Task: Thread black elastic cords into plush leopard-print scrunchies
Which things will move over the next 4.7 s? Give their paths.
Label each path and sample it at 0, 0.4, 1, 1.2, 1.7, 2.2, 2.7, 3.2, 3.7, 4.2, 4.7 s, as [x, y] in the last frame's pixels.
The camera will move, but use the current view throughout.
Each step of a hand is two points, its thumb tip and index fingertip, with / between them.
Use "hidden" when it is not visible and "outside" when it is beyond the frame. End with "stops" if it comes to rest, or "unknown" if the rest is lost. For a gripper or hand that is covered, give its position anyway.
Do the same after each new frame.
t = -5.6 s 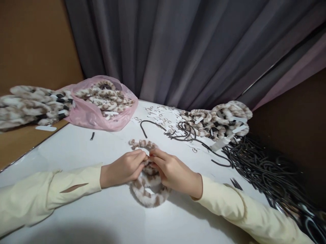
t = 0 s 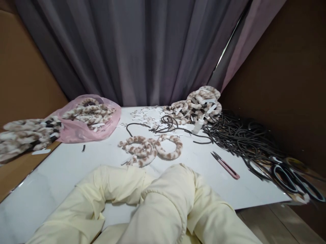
leopard-print plush ring with white tag: [141, 155] [141, 159] [152, 152] [149, 156] [156, 159] [154, 161] [154, 162] [154, 162] [153, 164] [152, 165] [150, 167]

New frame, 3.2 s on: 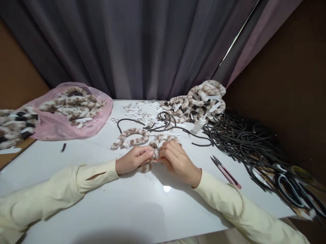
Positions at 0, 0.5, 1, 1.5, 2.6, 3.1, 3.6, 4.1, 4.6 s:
leopard-print plush ring with white tag: [148, 160] [147, 162] [145, 163] [144, 164] [156, 161] [157, 151] [160, 152] [154, 144] [153, 144]
left hand: [154, 151]/[147, 160] [158, 155]/[151, 164] [157, 148]/[150, 156] [158, 148]/[153, 154] [154, 173]/[152, 178] [150, 161]/[151, 166] [151, 168]/[152, 173] [140, 131]/[143, 140] [138, 131]/[145, 133]
right hand: [160, 156]/[160, 160] [159, 158]/[157, 158] [160, 159]/[157, 164] [165, 155]/[162, 161] [156, 165]/[163, 162] [163, 154]/[160, 155] [162, 163]/[158, 165] [168, 143]/[171, 150] [175, 139]/[170, 131]

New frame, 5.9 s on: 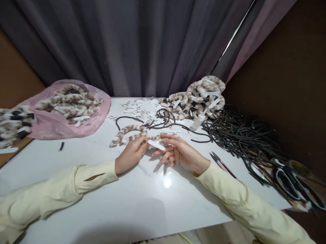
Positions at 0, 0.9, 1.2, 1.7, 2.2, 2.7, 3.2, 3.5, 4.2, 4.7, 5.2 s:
leopard-print plush ring with white tag: [150, 144] [145, 156] [145, 157] [145, 158] [151, 152] [147, 152] [151, 154] [151, 155] [150, 157] [148, 154] [149, 153]
left hand: [149, 143]/[149, 147] [152, 148]/[150, 149] [153, 150]/[151, 150] [153, 147]/[152, 150] [154, 152]/[154, 150] [148, 164]/[158, 165] [153, 165]/[161, 162] [149, 161]/[158, 162] [153, 168]/[158, 170] [143, 155]/[150, 159] [150, 152]/[147, 156]
right hand: [163, 141]/[159, 136] [160, 152]/[153, 148] [157, 153]/[151, 146] [160, 151]/[152, 146] [161, 143]/[158, 147] [160, 147]/[156, 150] [157, 145]/[157, 152] [156, 157]/[153, 148] [153, 157]/[157, 163] [161, 156]/[155, 161] [154, 160]/[152, 152]

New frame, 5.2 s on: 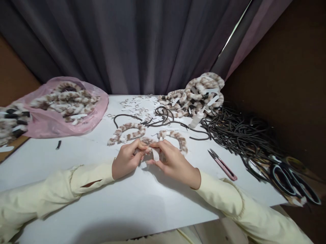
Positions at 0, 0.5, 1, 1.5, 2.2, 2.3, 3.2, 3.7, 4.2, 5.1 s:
leopard-print plush ring with white tag: [147, 151] [146, 151] [149, 158] [159, 139] [137, 165] [135, 170] [136, 180] [134, 179] [134, 180] [136, 183]
left hand: [148, 149]/[145, 153] [144, 158]/[155, 157] [147, 165]/[161, 166] [147, 140]/[146, 140] [135, 156]/[138, 156] [135, 157]/[136, 158] [141, 158]/[136, 162] [138, 156]/[131, 161] [140, 156]/[134, 161] [140, 167]/[131, 173]
right hand: [152, 158]/[150, 150] [155, 149]/[153, 158] [152, 153]/[155, 160] [166, 131]/[163, 130] [147, 172]/[140, 148] [149, 165]/[136, 154] [152, 161]/[144, 165] [148, 170]/[145, 173] [151, 159]/[144, 163] [147, 159]/[144, 165]

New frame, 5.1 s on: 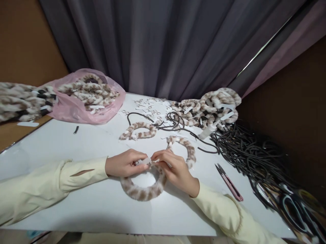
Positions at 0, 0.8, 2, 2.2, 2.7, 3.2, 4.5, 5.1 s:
leopard-print plush ring with white tag: [144, 180] [145, 183] [144, 177] [144, 177] [142, 171] [141, 176] [141, 188] [139, 192]
left hand: [150, 167]/[139, 170] [149, 170]/[144, 174] [147, 162]/[151, 160] [147, 161]/[151, 160] [152, 153]/[144, 156] [155, 156]/[144, 157] [151, 166]/[143, 169] [151, 166]/[145, 168]
right hand: [158, 160]/[155, 165] [152, 161]/[157, 165] [155, 163]/[148, 161] [154, 162]/[148, 161] [162, 162]/[150, 157] [150, 170]/[151, 172] [150, 168]/[156, 156] [153, 170]/[154, 158]

